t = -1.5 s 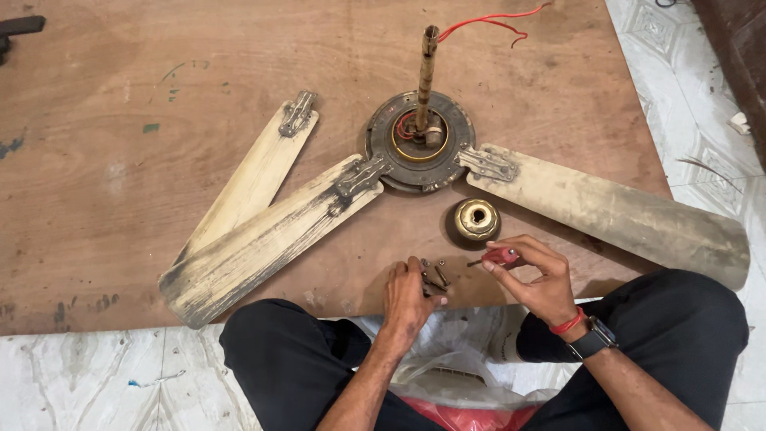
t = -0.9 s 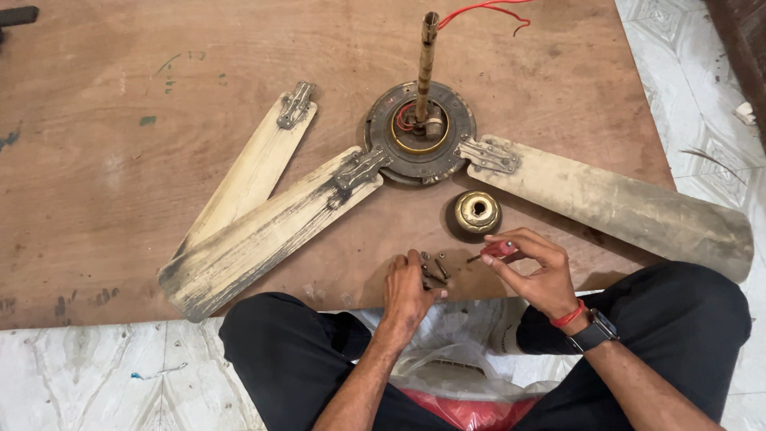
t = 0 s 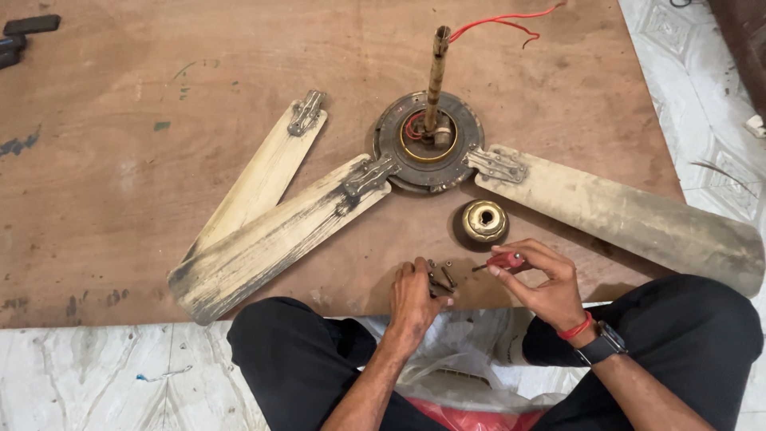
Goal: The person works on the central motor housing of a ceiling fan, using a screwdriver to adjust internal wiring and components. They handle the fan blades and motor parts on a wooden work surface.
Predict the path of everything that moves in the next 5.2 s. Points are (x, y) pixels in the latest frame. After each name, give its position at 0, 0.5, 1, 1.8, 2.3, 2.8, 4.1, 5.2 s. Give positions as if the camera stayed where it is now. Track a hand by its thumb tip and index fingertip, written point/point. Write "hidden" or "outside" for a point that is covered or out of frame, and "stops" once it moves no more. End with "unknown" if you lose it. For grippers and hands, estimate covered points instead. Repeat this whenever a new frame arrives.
red-handled screwdriver: (503, 261) (503, 262) (503, 265) (503, 263) (505, 264) (504, 263) (491, 258) (488, 272)
left hand: (452, 303)/(429, 270) (453, 305)/(427, 270) (452, 300)/(422, 267) (419, 289)/(423, 249) (439, 275)/(430, 251) (441, 277)/(432, 255) (442, 275)/(431, 252) (294, 163)/(302, 162)
right hand: (497, 270)/(497, 253) (496, 270)/(494, 252) (497, 274)/(497, 262) (495, 272)/(495, 255) (495, 272)/(495, 253) (495, 272)/(497, 256) (488, 271)/(487, 248) (485, 285)/(483, 265)

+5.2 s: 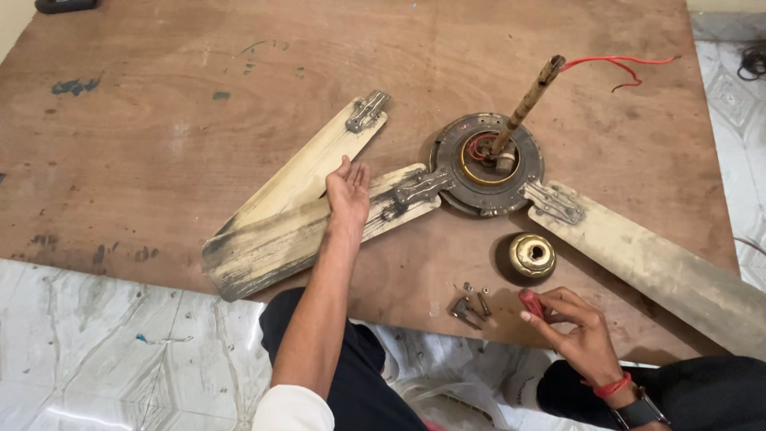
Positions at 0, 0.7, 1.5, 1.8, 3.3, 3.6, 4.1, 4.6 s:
red-handled screwdriver: (533, 305) (524, 306) (521, 310) (519, 308) (583, 311) (619, 332) (708, 358) (702, 369)
cream fan blade with metal bracket: (302, 176) (306, 185) (308, 181) (306, 179) (333, 95) (367, 126) (457, 198) (586, 222)
left hand: (345, 158)/(350, 158) (346, 158)/(349, 166) (340, 162)/(346, 164) (334, 157)/(345, 163) (359, 115)/(362, 109) (404, 171)/(405, 175) (463, 291)/(471, 285) (554, 307)/(559, 298)
right hand: (528, 318)/(528, 297) (519, 323)/(517, 300) (517, 324)/(516, 300) (517, 324)/(516, 300) (563, 312)/(555, 304) (595, 320)/(577, 326) (691, 361)/(641, 334) (654, 372)/(624, 347)

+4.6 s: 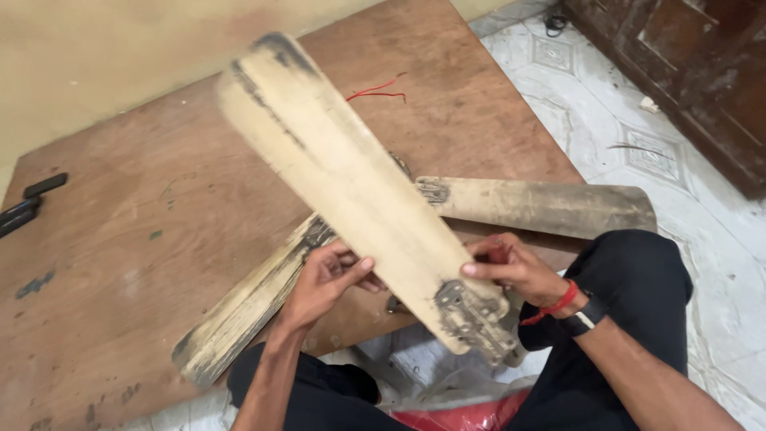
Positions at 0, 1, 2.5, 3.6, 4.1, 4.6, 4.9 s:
red-handled screwdriver: (499, 251) (529, 224) (374, 106) (356, 144) (355, 146) (348, 140) (345, 140)
cream fan blade with metal bracket: (357, 194) (473, 153) (338, 104) (333, 92) (335, 95) (332, 98) (324, 97)
left hand: (370, 261)/(380, 253) (337, 282)/(293, 233) (354, 201)/(318, 167) (362, 167)/(334, 158) (362, 167)/(333, 156) (362, 169)/(332, 156) (360, 167)/(326, 150)
right hand: (467, 271)/(453, 265) (499, 208)/(498, 209) (359, 114)/(369, 120) (345, 157)/(353, 140) (349, 157)/(355, 128) (347, 161)/(356, 129) (347, 160)/(353, 136)

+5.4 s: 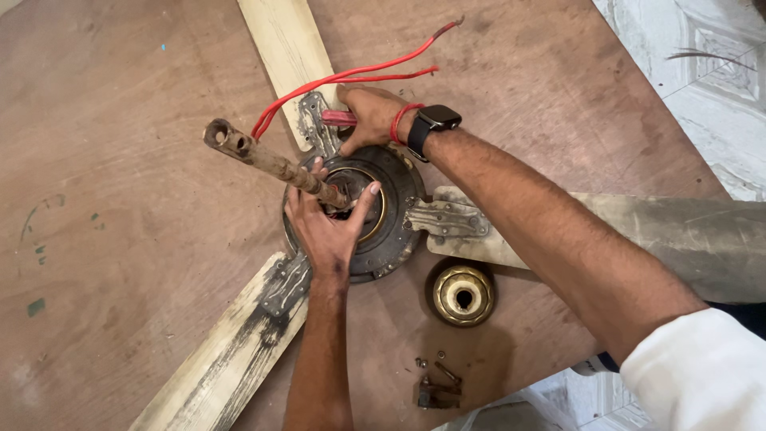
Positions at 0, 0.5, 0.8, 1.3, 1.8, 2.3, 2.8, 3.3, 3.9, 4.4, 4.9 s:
red-handled screwdriver: (339, 117) (365, 122) (364, 120) (368, 120) (430, 178) (457, 375) (433, 383) (430, 396) (399, 118) (365, 96) (362, 103)
small dark screw: (420, 362) (420, 362) (420, 362) (420, 362) (420, 362) (420, 362) (412, 354) (395, 261) (373, 137) hidden hidden
left hand: (375, 189)/(317, 160) (375, 186)/(317, 162) (375, 186)/(316, 161) (374, 186)/(317, 162) (370, 174)/(315, 162) (368, 173)/(317, 160) (369, 174)/(313, 156) (370, 178)/(311, 161) (372, 182)/(312, 163) stops
right hand: (346, 153)/(345, 104) (351, 153)/(351, 115) (350, 153)/(350, 116) (353, 152)/(353, 113) (401, 185)/(406, 177) (474, 360)/(435, 347) (442, 372)/(429, 359) (435, 395)/(431, 371) (383, 136)/(375, 132) (346, 101)/(366, 109) (345, 104)/(356, 104)

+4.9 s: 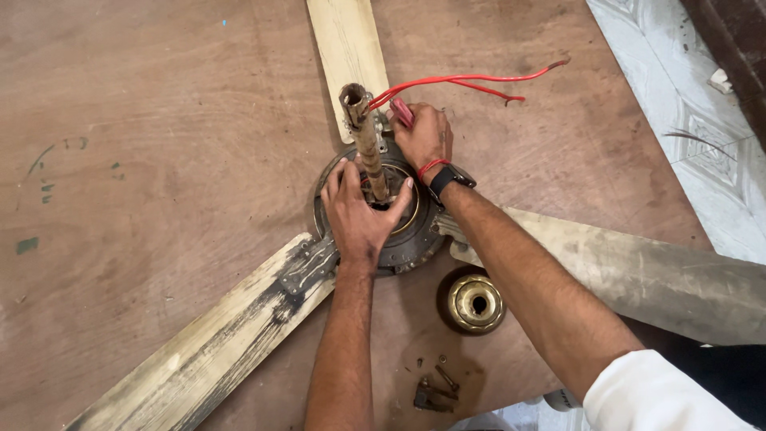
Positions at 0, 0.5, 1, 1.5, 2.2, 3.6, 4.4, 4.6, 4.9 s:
red-handled screwdriver: (402, 113) (402, 113) (403, 112) (402, 112) (412, 110) (393, 137) stops
right hand: (388, 110)/(396, 113) (388, 111)/(397, 116) (388, 111)/(397, 117) (387, 109)/(396, 116) (394, 111)/(402, 96) (391, 146)/(382, 132) (384, 151)/(381, 137) stops

